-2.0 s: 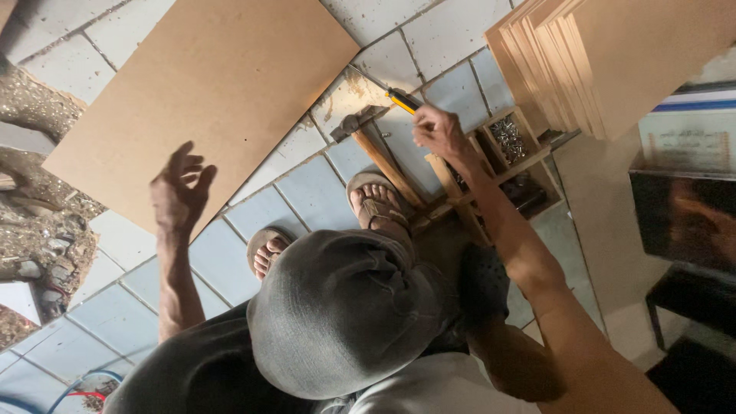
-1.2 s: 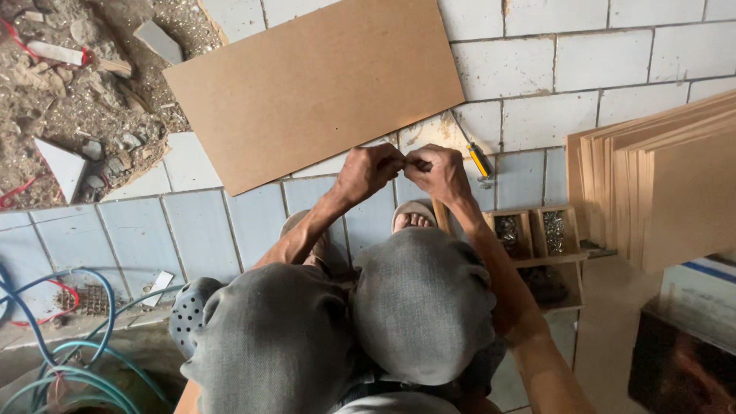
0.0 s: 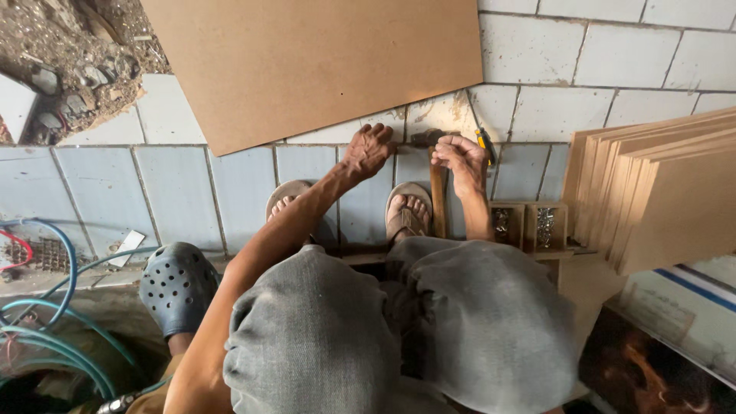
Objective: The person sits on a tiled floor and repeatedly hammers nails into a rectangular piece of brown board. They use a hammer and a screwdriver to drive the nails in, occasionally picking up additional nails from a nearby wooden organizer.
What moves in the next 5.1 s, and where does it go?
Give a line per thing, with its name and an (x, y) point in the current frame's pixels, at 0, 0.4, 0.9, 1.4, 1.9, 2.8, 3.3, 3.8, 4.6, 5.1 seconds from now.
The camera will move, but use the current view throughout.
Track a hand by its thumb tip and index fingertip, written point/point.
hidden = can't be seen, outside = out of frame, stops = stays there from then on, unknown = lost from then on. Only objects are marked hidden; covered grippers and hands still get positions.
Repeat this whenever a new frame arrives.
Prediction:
rectangular brown board: (316, 44) (316, 44) (316, 44) (316, 44) (316, 44) (322, 36) (329, 43) (320, 13) (188, 27) (97, 99)
small metal fastener: hidden hidden (404, 110) (400, 117) (402, 116) (410, 130) (416, 137) hidden hidden hidden
left hand: (390, 151)/(397, 146) (379, 107)/(381, 108) (398, 115)/(395, 115) (392, 116)/(392, 119) (398, 118)/(395, 120) (344, 131)/(335, 92) (323, 110)/(321, 93) (289, 51)/(278, 20) (193, 73)/(168, 64) (45, 86)/(38, 52)
right hand: (442, 147)/(441, 141) (410, 139)/(408, 129) (411, 119)/(410, 112) (410, 123)/(412, 110) (411, 121)/(417, 106) (411, 137)/(410, 130) (419, 148)/(417, 140) (416, 141)/(413, 134) (441, 163)/(438, 156) (387, 108)/(382, 103)

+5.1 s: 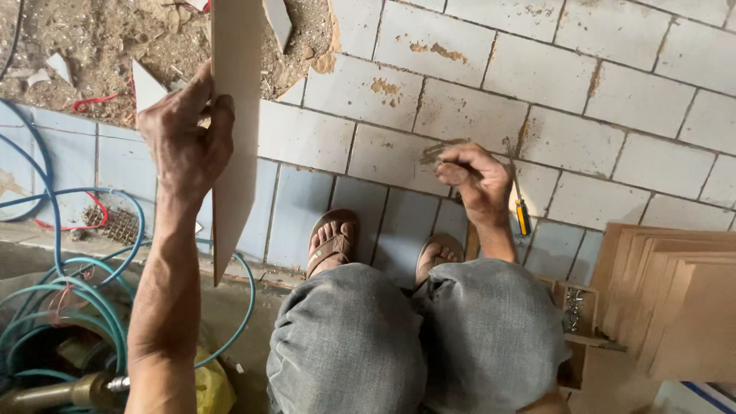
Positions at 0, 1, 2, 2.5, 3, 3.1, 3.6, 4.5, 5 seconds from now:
rectangular brown board: (236, 109) (426, 161) (397, 126) (382, 118) (382, 122) (382, 124) (386, 124) (380, 127) (384, 123)
yellow and black screwdriver: (519, 200) (519, 200) (519, 200) (522, 197) (524, 226) (498, 230) (430, 207) (432, 202) (458, 244)
left hand: (209, 92)/(216, 69) (389, 163)/(408, 138) (422, 170)/(421, 161) (416, 158)/(416, 149) (414, 156)/(417, 147) (414, 161)/(416, 138) (413, 166)/(412, 129) (414, 184)/(413, 131) (411, 179)/(411, 143)
right hand: (448, 164)/(444, 159) (439, 152)/(444, 145) (430, 166)/(427, 158) (503, 213)/(513, 199) (524, 250)/(520, 238) (500, 248)/(494, 236) (434, 226)/(434, 214) (442, 224)/(440, 213) (479, 247)/(481, 239)

